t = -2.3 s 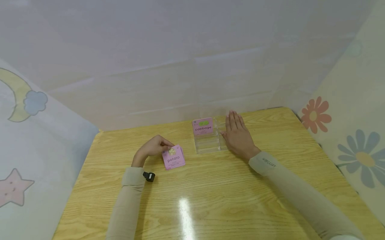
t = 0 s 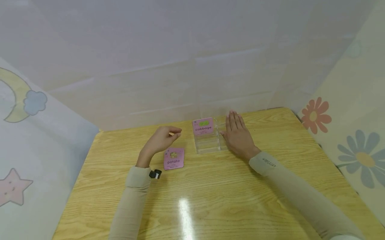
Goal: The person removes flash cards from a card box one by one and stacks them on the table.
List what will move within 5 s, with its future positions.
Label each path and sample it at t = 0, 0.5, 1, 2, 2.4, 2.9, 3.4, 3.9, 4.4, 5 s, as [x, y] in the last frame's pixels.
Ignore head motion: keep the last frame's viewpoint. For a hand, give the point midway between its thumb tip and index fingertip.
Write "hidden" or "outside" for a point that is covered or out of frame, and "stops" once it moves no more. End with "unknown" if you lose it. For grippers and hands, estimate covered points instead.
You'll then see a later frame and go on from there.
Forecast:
left hand: [185, 133] [191, 127] [198, 124] [211, 123] [213, 122] [214, 122] [209, 121] stops

